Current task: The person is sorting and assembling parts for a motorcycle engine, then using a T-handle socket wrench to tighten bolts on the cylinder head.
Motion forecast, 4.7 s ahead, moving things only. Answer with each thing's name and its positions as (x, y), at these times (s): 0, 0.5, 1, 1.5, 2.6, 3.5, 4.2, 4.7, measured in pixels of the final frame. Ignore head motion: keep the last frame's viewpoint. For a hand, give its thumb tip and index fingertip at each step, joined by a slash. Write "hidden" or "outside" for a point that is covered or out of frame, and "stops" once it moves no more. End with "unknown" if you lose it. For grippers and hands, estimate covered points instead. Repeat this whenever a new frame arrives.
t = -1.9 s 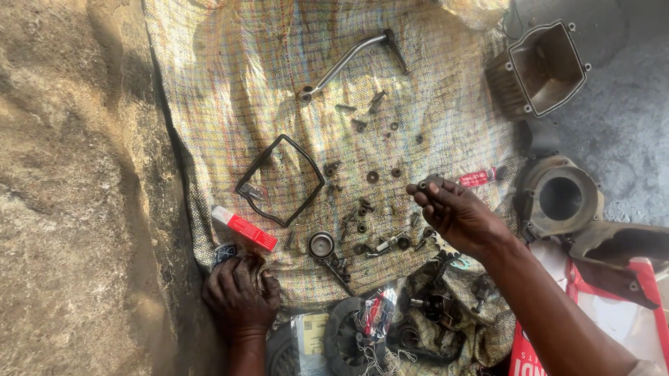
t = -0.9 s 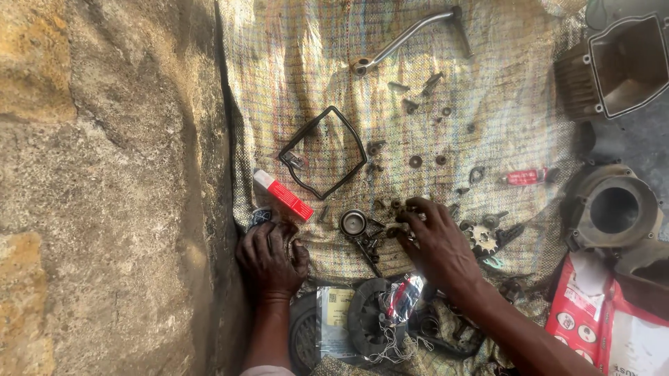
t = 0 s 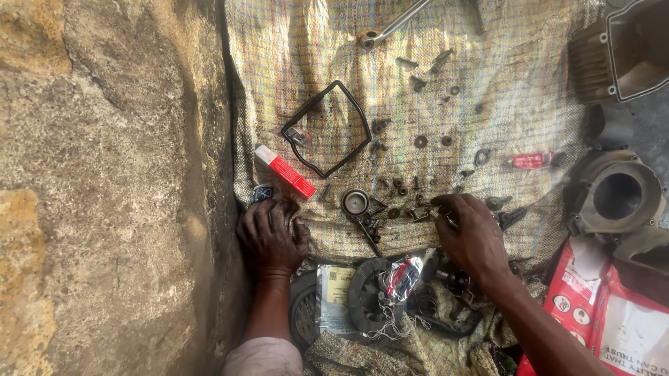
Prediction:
round metal cap: (355, 203) (355, 203) (397, 198) (445, 193) (418, 88) stops
small metal washer: (455, 90) (455, 90) (455, 90) (455, 90) (455, 90) (455, 90) (451, 95) (494, 89)
right hand: (436, 220)/(437, 205) (396, 242)/(398, 221) (398, 220)/(401, 203) (457, 186)/(445, 181) (441, 252)/(441, 237) (427, 207)/(426, 188) (441, 98)/(443, 92) (511, 153)/(507, 138)

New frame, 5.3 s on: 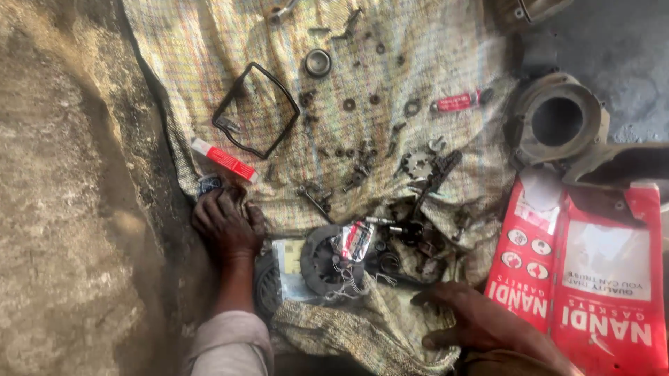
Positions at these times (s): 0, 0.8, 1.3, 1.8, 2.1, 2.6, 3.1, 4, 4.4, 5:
black round cooling fan: (330, 262) (330, 262) (330, 262) (307, 296) (277, 325) (244, 263) hidden hidden (241, 281) (241, 281)
shiny red and silver packet: (355, 240) (355, 240) (355, 240) (343, 309) (301, 339) (260, 243) (270, 189) stops
small toothed metal sprocket: (420, 164) (420, 164) (420, 164) (420, 164) (420, 164) (420, 164) (420, 164) (420, 164) (420, 164) (416, 179)
woven plastic sack: (329, 131) (364, 154) (377, 177) (378, 191) (378, 191) (378, 191) (378, 191) (353, 172) (336, 152) (336, 152)
left hand: (249, 205)/(227, 193) (383, 370)/(390, 363) outside/(401, 367) (344, 309)/(349, 282) (308, 359)/(282, 316) (276, 247)/(238, 210) (304, 233)/(244, 186) (285, 244)/(253, 193) (281, 188)/(230, 195) (277, 192)/(232, 189)
right hand: (426, 329)/(416, 288) (503, 245)/(512, 223) (481, 276)/(500, 234) (419, 320)/(409, 286) (426, 335)/(409, 315) (408, 317)/(405, 266) (430, 281)/(445, 235) (396, 281)/(388, 231) (386, 257)/(381, 229) (404, 206)/(404, 177)

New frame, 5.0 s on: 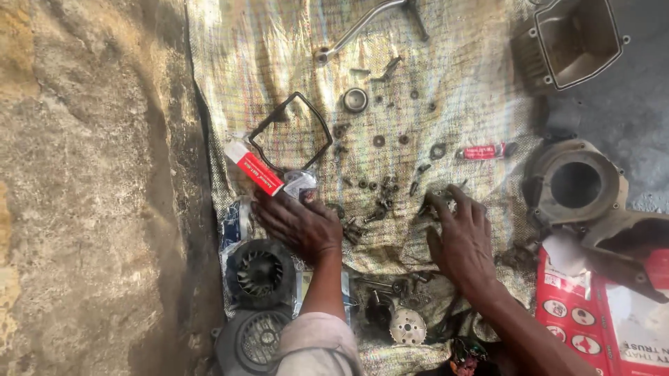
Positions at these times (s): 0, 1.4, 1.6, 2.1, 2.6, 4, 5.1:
small toothed metal sprocket: (441, 201) (393, 258) stops
woven plastic sack: (371, 167) (371, 167) (371, 167) (371, 167) (357, 164) (360, 174) (363, 182)
right hand: (426, 226)/(429, 197) (376, 227)/(372, 186) (376, 238)/(372, 213) (471, 273)/(473, 255) (513, 320)/(517, 302) (490, 342)/(503, 300) (399, 274)/(400, 242)

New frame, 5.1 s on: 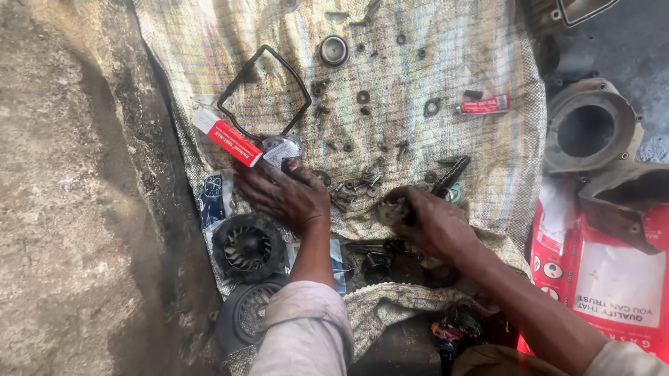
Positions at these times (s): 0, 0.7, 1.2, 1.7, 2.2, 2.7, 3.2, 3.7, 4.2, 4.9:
small red sealant tube: (483, 106) (483, 106) (483, 106) (483, 106) (483, 106) (483, 106) (483, 106) (483, 106) (483, 106) (444, 153)
small toothed metal sprocket: (392, 211) (413, 97) stops
right hand: (393, 229)/(395, 197) (420, 243)/(416, 216) (419, 239)/(415, 212) (401, 220)/(396, 198) (382, 234)/(376, 218) (426, 196)/(422, 183) (422, 202)/(416, 194) (415, 219)/(416, 205) (407, 247)/(411, 227) (433, 165)/(442, 148)

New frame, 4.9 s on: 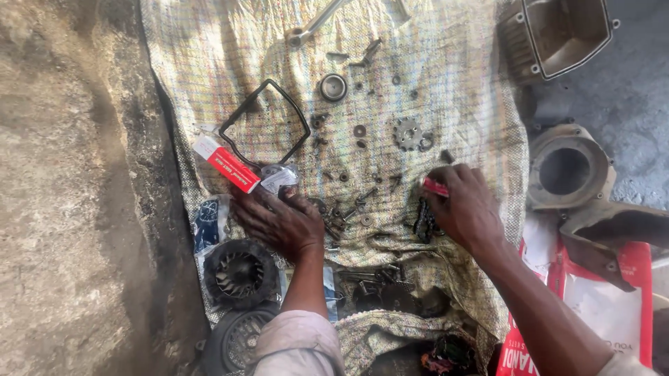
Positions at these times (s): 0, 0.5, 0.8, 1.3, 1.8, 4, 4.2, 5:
small toothed metal sprocket: (408, 134) (403, 135) (398, 178) (372, 217) (454, 240) stops
woven plastic sack: (350, 167) (350, 167) (350, 167) (350, 167) (350, 167) (350, 167) (394, 60) (413, 177)
right hand: (425, 197)/(433, 180) (400, 163)/(407, 119) (400, 191)/(401, 170) (379, 233)/(379, 213) (393, 215)/(397, 181) unknown

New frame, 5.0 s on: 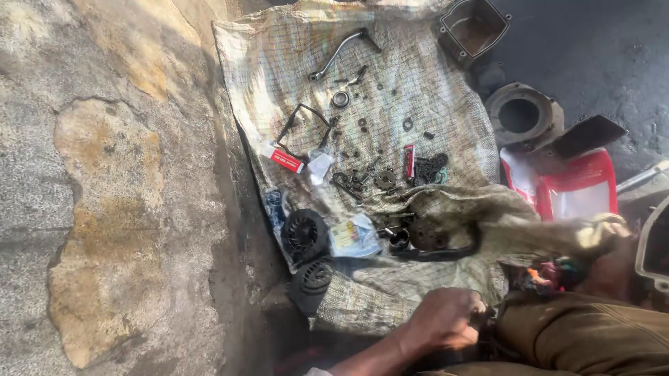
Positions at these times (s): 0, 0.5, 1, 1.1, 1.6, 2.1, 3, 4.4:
black round cooling fan: (304, 233) (309, 239) (279, 236) (285, 239) (285, 239) (285, 239) (285, 239) hidden
clear plastic packet with yellow label: (353, 237) (353, 237) (353, 237) (373, 231) (343, 215) (364, 203) stops
woven plastic sack: (368, 162) (373, 170) (365, 165) (365, 164) (360, 161) (361, 165) (364, 164) (376, 121)
left hand: (468, 319)/(470, 305) (354, 226)/(346, 211) (325, 232)/(318, 216) (363, 230)/(359, 207) (362, 245)/(359, 242) (408, 269)/(413, 253) (387, 263)/(389, 238) (424, 194)/(424, 181)
right hand: (544, 265)/(548, 252) (538, 254)/(557, 251) (526, 259)/(547, 245) (528, 261)/(547, 246) (534, 266)/(563, 249) (551, 262)/(580, 247) (534, 256)/(565, 230) (626, 312)/(660, 279)

